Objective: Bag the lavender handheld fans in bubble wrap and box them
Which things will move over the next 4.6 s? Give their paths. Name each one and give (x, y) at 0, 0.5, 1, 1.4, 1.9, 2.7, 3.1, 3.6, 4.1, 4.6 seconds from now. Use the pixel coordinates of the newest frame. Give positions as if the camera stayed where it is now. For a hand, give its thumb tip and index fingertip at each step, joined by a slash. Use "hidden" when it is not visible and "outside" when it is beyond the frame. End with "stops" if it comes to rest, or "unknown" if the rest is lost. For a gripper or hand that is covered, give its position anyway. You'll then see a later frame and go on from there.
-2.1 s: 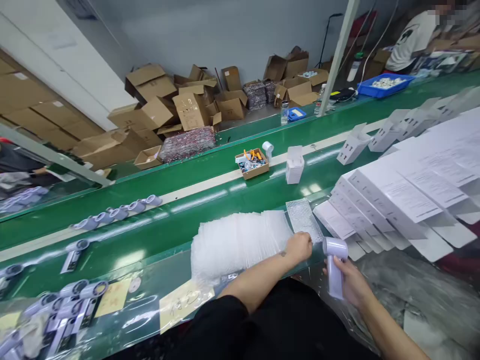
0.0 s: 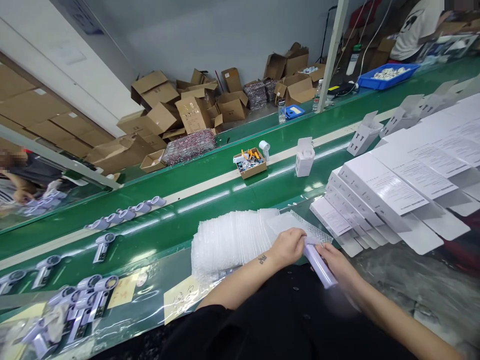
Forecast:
lavender handheld fan: (319, 263) (328, 255) (298, 249) (264, 225) (254, 181) (268, 171) (271, 171) hidden hidden hidden
lavender handheld fan: hidden hidden hidden (167, 270) (167, 270) (167, 270) (167, 270) (167, 272) (217, 247) (359, 279)
bubble wrap bag: (301, 229) (325, 255) (298, 249) (261, 224) (250, 181) (266, 169) (270, 171) hidden hidden hidden
bubble wrap bag: hidden (304, 225) (314, 236) (303, 237) (301, 231) (301, 231) (301, 231) (301, 231) (301, 231) (305, 228)
white product box: (329, 215) (329, 215) (329, 215) (315, 212) (277, 176) (271, 182) (271, 175) (281, 173) stops
left hand: (300, 238)/(305, 236) (313, 246)/(316, 243) (297, 235)/(293, 239) (243, 214)/(246, 222) (238, 181)/(239, 182) (269, 165)/(265, 165) (275, 182)/(272, 175) (173, 275)/(166, 279) (213, 262)/(220, 267) (325, 258)/(323, 250)
right hand: (315, 245)/(321, 253) (341, 257)/(342, 266) (329, 231)/(335, 236) (316, 220)/(318, 225) (274, 187)/(275, 176) (270, 183)/(271, 172) (275, 179)/(274, 167) unknown

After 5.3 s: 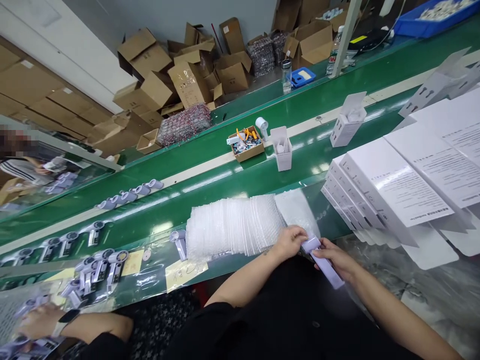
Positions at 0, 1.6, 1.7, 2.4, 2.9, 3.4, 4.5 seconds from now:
lavender handheld fan: (323, 260) (307, 243) (307, 239) (284, 233) (258, 215) (278, 199) (290, 195)
bubble wrap bag: (297, 212) (297, 227) (303, 235) (285, 231) (260, 213) (276, 198) (288, 193)
white product box: hidden hidden hidden (393, 184) (373, 201) (298, 198) (292, 193)
left hand: (302, 235)/(304, 236) (292, 233)/(295, 230) (291, 233)/(294, 230) (273, 222)/(273, 223) (235, 206)/(239, 203) (262, 191)/(260, 189) (300, 222)/(293, 202)
right hand: (313, 251)/(316, 244) (306, 236)/(309, 239) unknown

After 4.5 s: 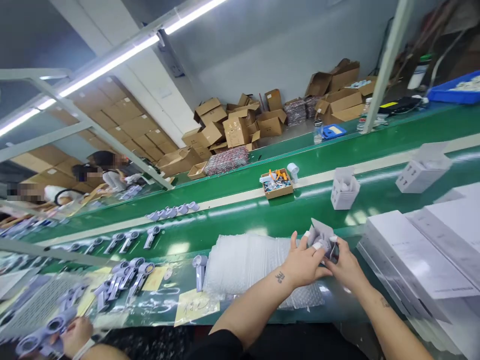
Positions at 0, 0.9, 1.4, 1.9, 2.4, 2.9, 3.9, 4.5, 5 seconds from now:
lavender handheld fan: (199, 270) (192, 267) (328, 279) (335, 323) (341, 316) (343, 310) (334, 316) (333, 322) (315, 323)
bubble wrap bag: hidden (297, 273) (296, 267) (313, 259) (312, 250) (317, 247) (324, 267) (332, 309) (322, 314)
white product box: (323, 241) (301, 197) stops
left hand: (333, 278)/(325, 253) (196, 272)/(197, 278) (311, 299)/(311, 298) (313, 288)/(313, 287) (316, 291)/(319, 293) (317, 285)/(318, 283) (313, 287)/(314, 287) (314, 296)/(317, 291) (311, 299)/(312, 291)

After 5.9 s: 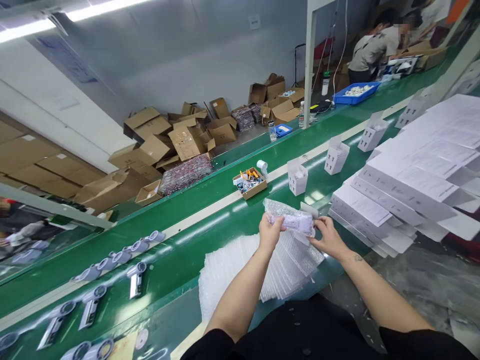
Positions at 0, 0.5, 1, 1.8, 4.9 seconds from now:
lavender handheld fan: (294, 223) (310, 222) hidden hidden hidden
bubble wrap bag: (289, 219) (309, 222) hidden hidden hidden
white product box: (313, 217) (311, 224) (273, 195) (306, 175) (306, 175)
left hand: (283, 217)/(277, 215) (319, 239)/(317, 224) (291, 251)/(292, 252) (296, 308)/(296, 284) outside
right hand: (310, 238)/(310, 225) (314, 238)/(317, 221) (279, 199)/(275, 186) (290, 258)/(291, 245) unknown

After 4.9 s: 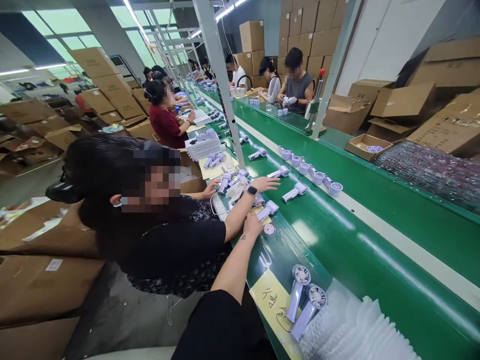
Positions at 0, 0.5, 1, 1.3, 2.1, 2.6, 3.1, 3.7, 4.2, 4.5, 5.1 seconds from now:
lavender handheld fan: (297, 290) (294, 289) (359, 352) hidden hidden hidden hidden hidden hidden hidden hidden
left hand: (260, 222)/(257, 218) (291, 279)/(286, 276) outside unknown

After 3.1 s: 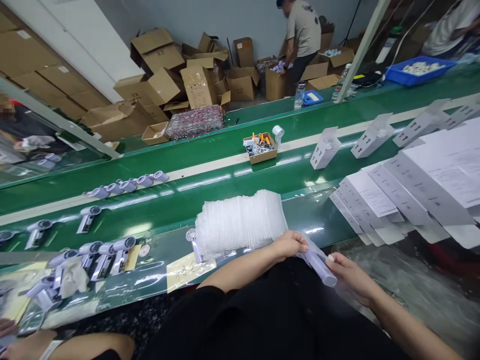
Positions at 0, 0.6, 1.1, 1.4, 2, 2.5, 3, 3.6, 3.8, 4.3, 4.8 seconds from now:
lavender handheld fan: (318, 263) (313, 247) (282, 198) (302, 202) (312, 207) hidden hidden hidden hidden hidden hidden
lavender handheld fan: (194, 244) (194, 244) (194, 244) (194, 244) (194, 244) (194, 244) (194, 243) (286, 224) (325, 223) (314, 236) (322, 241)
bubble wrap bag: (313, 256) (316, 244) (276, 196) (299, 201) (312, 206) hidden hidden hidden hidden hidden hidden
bubble wrap bag: hidden hidden hidden hidden hidden (273, 216) (273, 216) (273, 216) (274, 214) (287, 209) (296, 201)
white product box: (371, 195) (371, 195) (328, 207) (305, 205) (303, 205) (309, 174) (314, 149) stops
left hand: (310, 251)/(308, 250) (320, 235)/(313, 225) (267, 189)/(267, 191) (295, 194)/(290, 191) (321, 226)/(316, 206) (224, 233)/(232, 235) (201, 252)/(199, 252) (282, 237)/(282, 237) (287, 242)/(285, 240) (293, 224)/(291, 225) (298, 228)/(301, 228)
right hand: (325, 257)/(330, 263) (362, 224)/(367, 223) (324, 222)/(330, 218) (308, 220)/(310, 211) (312, 213)/(313, 200) unknown

